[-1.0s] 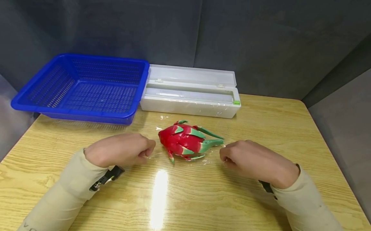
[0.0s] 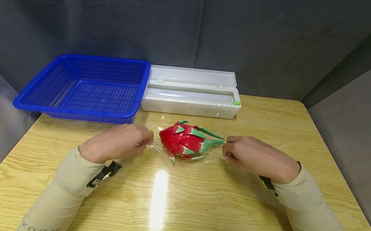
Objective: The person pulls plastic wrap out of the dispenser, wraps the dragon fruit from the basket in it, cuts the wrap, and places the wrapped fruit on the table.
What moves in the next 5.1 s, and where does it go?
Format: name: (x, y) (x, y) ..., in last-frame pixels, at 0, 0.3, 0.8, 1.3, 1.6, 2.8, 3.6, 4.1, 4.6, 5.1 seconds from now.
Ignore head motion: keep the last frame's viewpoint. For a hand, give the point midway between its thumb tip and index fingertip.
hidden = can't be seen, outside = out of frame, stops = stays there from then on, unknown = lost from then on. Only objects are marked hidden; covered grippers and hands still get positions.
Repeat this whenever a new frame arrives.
left hand: (151, 146) (155, 145) (159, 142) (161, 141) (163, 141) (173, 136) (175, 132) (175, 130) (176, 130) (176, 127)
right hand: (233, 157) (232, 156) (230, 152) (229, 150) (227, 149) (219, 140) (214, 138) stops

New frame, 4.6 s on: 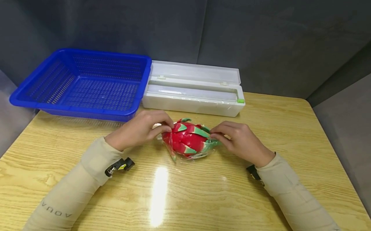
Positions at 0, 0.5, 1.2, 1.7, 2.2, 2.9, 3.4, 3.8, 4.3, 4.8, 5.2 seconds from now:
left hand: (178, 129) (178, 126) (177, 128) (178, 131) (178, 134) (178, 137) stops
right hand: (216, 136) (215, 136) (215, 136) (218, 137) (214, 141) (214, 144) (213, 142) (213, 139) (211, 139) (210, 141) (209, 143)

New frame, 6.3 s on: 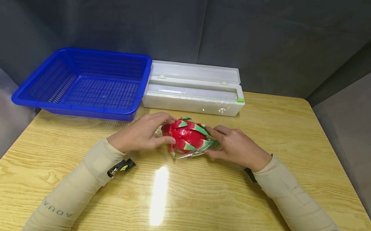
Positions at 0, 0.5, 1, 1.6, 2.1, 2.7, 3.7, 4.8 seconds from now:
red and green dragon fruit: (190, 137) (190, 138) (190, 140) (191, 140) (191, 141) (191, 142) (190, 143) (190, 145)
right hand: (211, 141) (212, 141) (213, 140) (213, 141) (214, 142) (214, 143) (215, 148) (216, 149)

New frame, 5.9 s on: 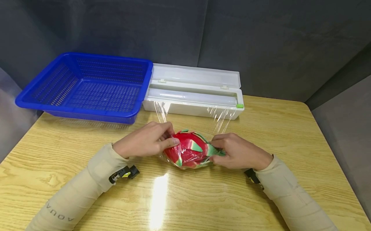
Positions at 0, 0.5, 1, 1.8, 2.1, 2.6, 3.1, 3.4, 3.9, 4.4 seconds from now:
red and green dragon fruit: (190, 150) (189, 150) (189, 151) (189, 152) (189, 153) (189, 154) (189, 155) stops
right hand: (216, 155) (219, 155) (220, 156) (218, 158) (218, 158) (219, 159) stops

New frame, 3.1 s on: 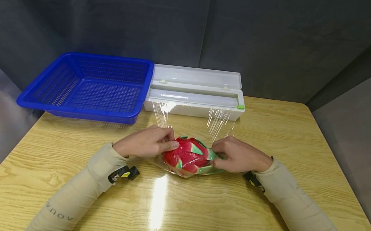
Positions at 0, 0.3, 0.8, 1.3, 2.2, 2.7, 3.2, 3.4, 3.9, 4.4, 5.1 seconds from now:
red and green dragon fruit: (190, 156) (190, 156) (190, 158) (190, 158) (190, 160) (190, 162) stops

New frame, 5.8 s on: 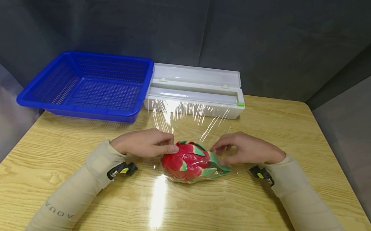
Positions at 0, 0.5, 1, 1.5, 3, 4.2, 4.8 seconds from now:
red and green dragon fruit: (190, 162) (190, 161) (190, 161) (190, 160) (191, 156) (192, 152) (192, 149)
left hand: (177, 151) (177, 150) (178, 150) (178, 150) (184, 143) (184, 150) (182, 147)
right hand: (220, 158) (221, 156) (221, 155) (214, 162) (205, 156) (213, 158) (209, 154)

